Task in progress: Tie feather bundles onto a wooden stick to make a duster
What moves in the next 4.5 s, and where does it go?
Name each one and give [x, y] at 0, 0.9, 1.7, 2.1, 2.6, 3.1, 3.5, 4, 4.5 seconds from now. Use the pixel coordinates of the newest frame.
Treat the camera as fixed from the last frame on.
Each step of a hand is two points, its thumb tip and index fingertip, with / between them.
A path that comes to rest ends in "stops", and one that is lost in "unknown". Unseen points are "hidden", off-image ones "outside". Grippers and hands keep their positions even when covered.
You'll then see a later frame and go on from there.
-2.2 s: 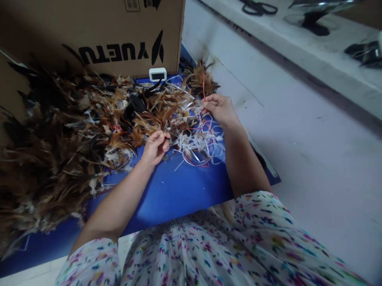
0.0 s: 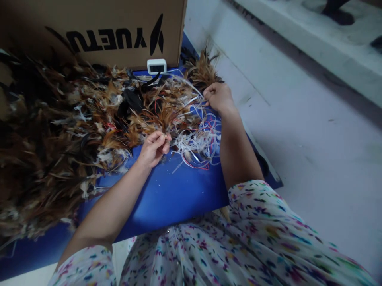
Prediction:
small brown feather bundle: [162, 122] [165, 123] [169, 124] [170, 124] [167, 124] [179, 124] [177, 123] [162, 124] [155, 123]
whitish string scrap: hidden hidden [223, 134] [226, 129] [231, 121] [191, 137] [183, 140] [189, 135] [194, 128]
left hand: [167, 138]/[162, 142] [170, 140]/[164, 142] [172, 141]/[163, 142] [172, 145]/[164, 143] [171, 144]/[162, 143] [184, 141]/[176, 144] [179, 139]/[178, 143] [169, 135]/[165, 142] [165, 133]/[162, 139]

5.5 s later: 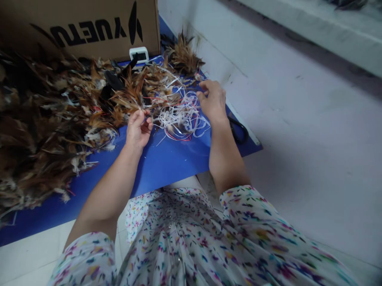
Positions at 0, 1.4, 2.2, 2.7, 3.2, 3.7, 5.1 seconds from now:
small brown feather bundle: [134, 98] [138, 98] [140, 98] stops
left hand: [145, 107]/[143, 113] [150, 109]/[145, 115] [151, 109]/[146, 116] stops
right hand: [197, 94]/[196, 90] [214, 80]/[222, 82] [255, 50]/[261, 53] [188, 123]/[187, 121] [186, 98]/[191, 103] [179, 107]/[184, 101] [237, 54]/[258, 32]

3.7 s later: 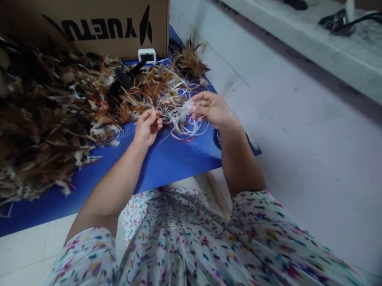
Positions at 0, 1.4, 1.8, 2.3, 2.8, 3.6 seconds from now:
tangle of white and red strings: [185, 119] [188, 118] [188, 118] [185, 120] [192, 114] [194, 115]
right hand: [187, 108]/[191, 103] [251, 63]/[272, 46] [257, 56]/[257, 46] [195, 119]/[191, 120] [206, 87]/[209, 94] [226, 69]/[226, 78]

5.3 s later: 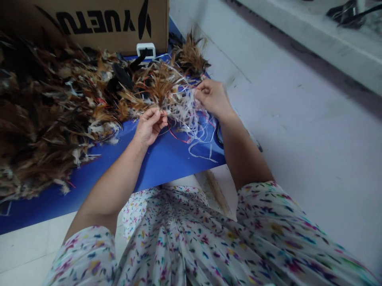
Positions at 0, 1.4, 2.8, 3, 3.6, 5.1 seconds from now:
small brown feather bundle: [160, 94] [160, 94] [161, 95] [160, 94] [156, 90] [142, 105]
short white tying strip: hidden hidden hidden [191, 112] [179, 109] [152, 120]
left hand: [165, 108]/[159, 115] [165, 107]/[160, 115] [165, 108]/[161, 115] [165, 108]/[160, 115] [163, 107]/[158, 113] [152, 121]/[148, 125]

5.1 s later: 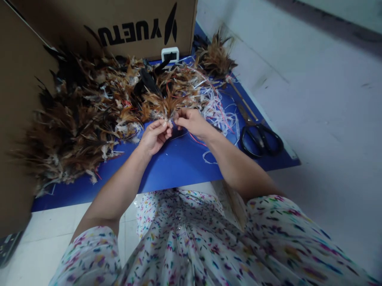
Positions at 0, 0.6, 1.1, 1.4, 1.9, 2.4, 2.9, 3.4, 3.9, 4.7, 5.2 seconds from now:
small brown feather bundle: [165, 107] [168, 108] [160, 104] [163, 105] [165, 109] [160, 107] [163, 109] [156, 106] [160, 105] [155, 101] [165, 108]
short white tying strip: [173, 122] [172, 123] [172, 118] [173, 120] [170, 123] [169, 120] [169, 123] [169, 115] [167, 119] [168, 112] [169, 122]
left hand: [172, 122]/[169, 126] [174, 123]/[169, 127] [168, 118]/[164, 122] [170, 120]/[165, 123] [172, 122]/[169, 126] [168, 121]/[165, 124] [171, 122]/[167, 127] [163, 120]/[161, 124] [165, 120]/[164, 123] [161, 116]/[157, 120] [171, 120]/[167, 125]
right hand: [174, 123]/[174, 121] [170, 122]/[174, 123] [176, 118]/[179, 117] [174, 119]/[177, 115] [169, 122]/[174, 122] [171, 120]/[173, 116] [166, 123]/[173, 121] [175, 113]/[177, 109] [167, 122]/[168, 119] [173, 120]/[174, 119] [172, 124]/[173, 124]

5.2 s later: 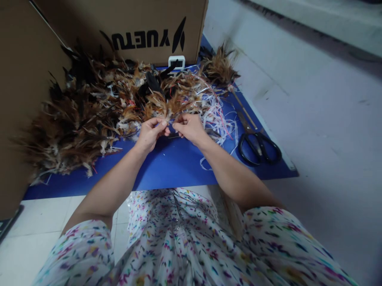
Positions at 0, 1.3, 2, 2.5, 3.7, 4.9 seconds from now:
small brown feather bundle: [167, 108] [168, 113] [177, 126] [184, 120] [172, 112] [172, 117]
short white tying strip: [169, 122] [168, 123] [174, 129] [171, 125] [168, 124] [171, 126]
left hand: [171, 121]/[167, 125] [167, 126]/[166, 130] [172, 134]/[173, 137] [173, 130]/[169, 132] [169, 121]/[163, 124] [172, 123]/[166, 125]

